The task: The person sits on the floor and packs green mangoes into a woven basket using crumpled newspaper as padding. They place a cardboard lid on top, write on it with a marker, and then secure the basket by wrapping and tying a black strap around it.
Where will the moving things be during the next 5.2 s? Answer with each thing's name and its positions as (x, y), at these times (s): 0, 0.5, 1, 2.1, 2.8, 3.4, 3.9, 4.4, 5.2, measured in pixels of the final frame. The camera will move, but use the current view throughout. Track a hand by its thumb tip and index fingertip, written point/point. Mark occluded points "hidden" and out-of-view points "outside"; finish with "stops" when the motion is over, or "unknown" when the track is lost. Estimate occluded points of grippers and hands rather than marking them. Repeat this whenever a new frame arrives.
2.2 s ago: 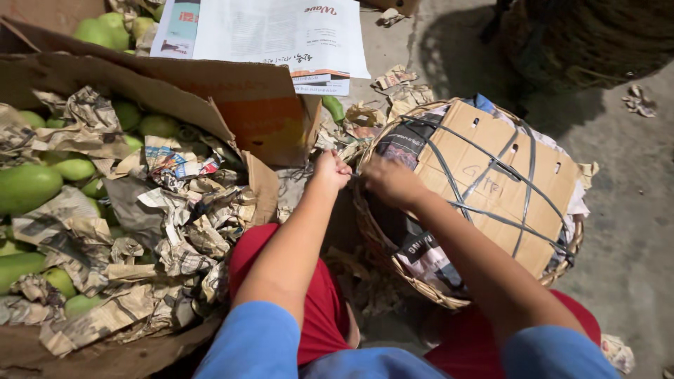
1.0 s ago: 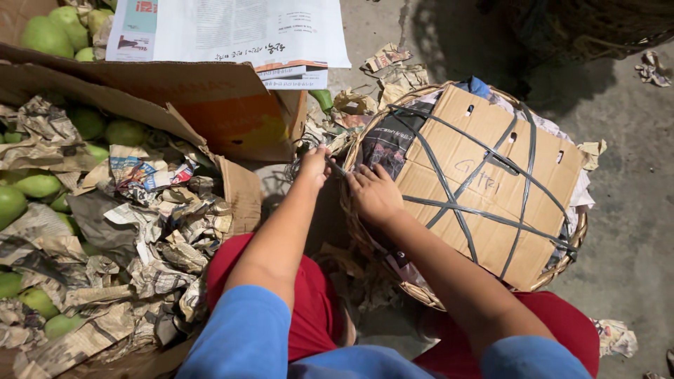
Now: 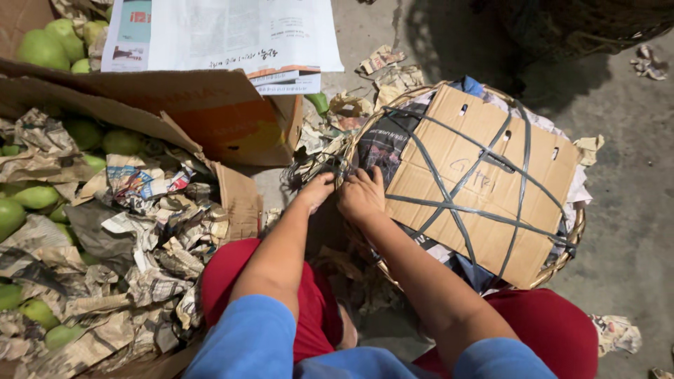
black plastic strap: (338, 172) (338, 172) (337, 173) (334, 179) (488, 266) outside (450, 176) (423, 171) (427, 174)
woven basket with cardboard lid: (465, 192) (465, 195) (466, 198) (481, 207) (480, 232) (493, 284) (462, 242) stops
left hand: (339, 185)/(346, 179) (338, 184)/(345, 179) (332, 180)/(336, 178) (320, 165)/(324, 160) (595, 259)/(647, 269) outside (469, 30)/(484, 22) (391, 130)/(378, 116) (416, 142)/(411, 136)
right hand: (344, 195)/(345, 194) (340, 190)/(344, 190) (343, 190)/(345, 185) (345, 183)/(341, 174) (433, 233)/(410, 236) outside (472, 127)/(464, 140) (435, 132)/(435, 138) (433, 143)/(435, 139)

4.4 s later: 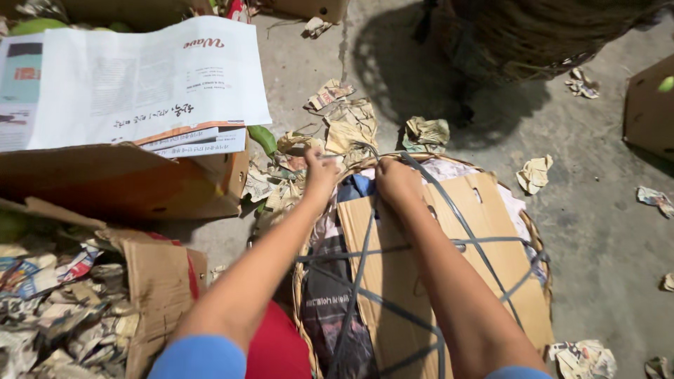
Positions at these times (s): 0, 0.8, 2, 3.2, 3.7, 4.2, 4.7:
black plastic strap: (373, 205) (379, 207) (391, 190) (391, 191) (385, 193) (380, 191) (377, 192)
left hand: (336, 163)/(322, 149) (364, 173)/(359, 166) (389, 161)/(388, 159) (393, 147)/(391, 153) (380, 156)/(386, 160) (379, 161)/(383, 162) (380, 161)/(382, 163)
right hand: (377, 166)/(380, 171) (381, 174)/(382, 169) (398, 154)/(397, 150) (401, 150)/(399, 149) (399, 154)/(398, 145) stops

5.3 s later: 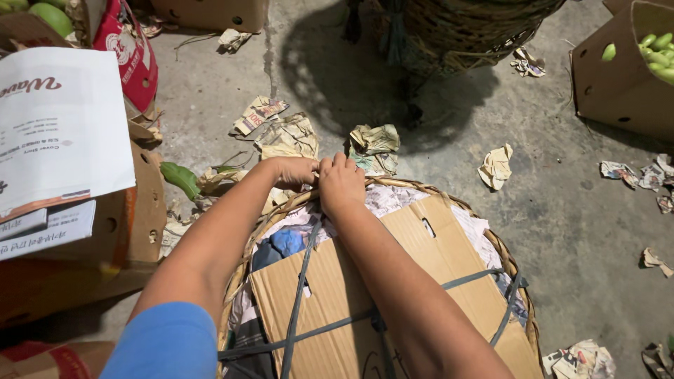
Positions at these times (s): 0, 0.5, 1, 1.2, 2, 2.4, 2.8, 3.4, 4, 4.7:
black plastic strap: (314, 232) (316, 228) (312, 219) (312, 219) (310, 241) (312, 239) (318, 234) (320, 232) (325, 220) (325, 215)
left hand: (318, 187)/(327, 184) (322, 181)/(329, 182) (318, 153)/(322, 152) (308, 163)/(307, 156) (307, 195)/(311, 188) (324, 186)/(320, 186) (328, 186)/(324, 186) (319, 198)/(320, 198) (324, 203)/(326, 198) (332, 180)/(323, 182)
right hand: (329, 182)/(331, 167) (327, 186)/(331, 172) (314, 173)/(314, 174) (314, 163)/(313, 173) (322, 195)/(322, 195) (321, 215)/(320, 213) (323, 212)/(318, 206) (329, 206)/(329, 199) (330, 203)/(332, 197) (338, 185)/(339, 182)

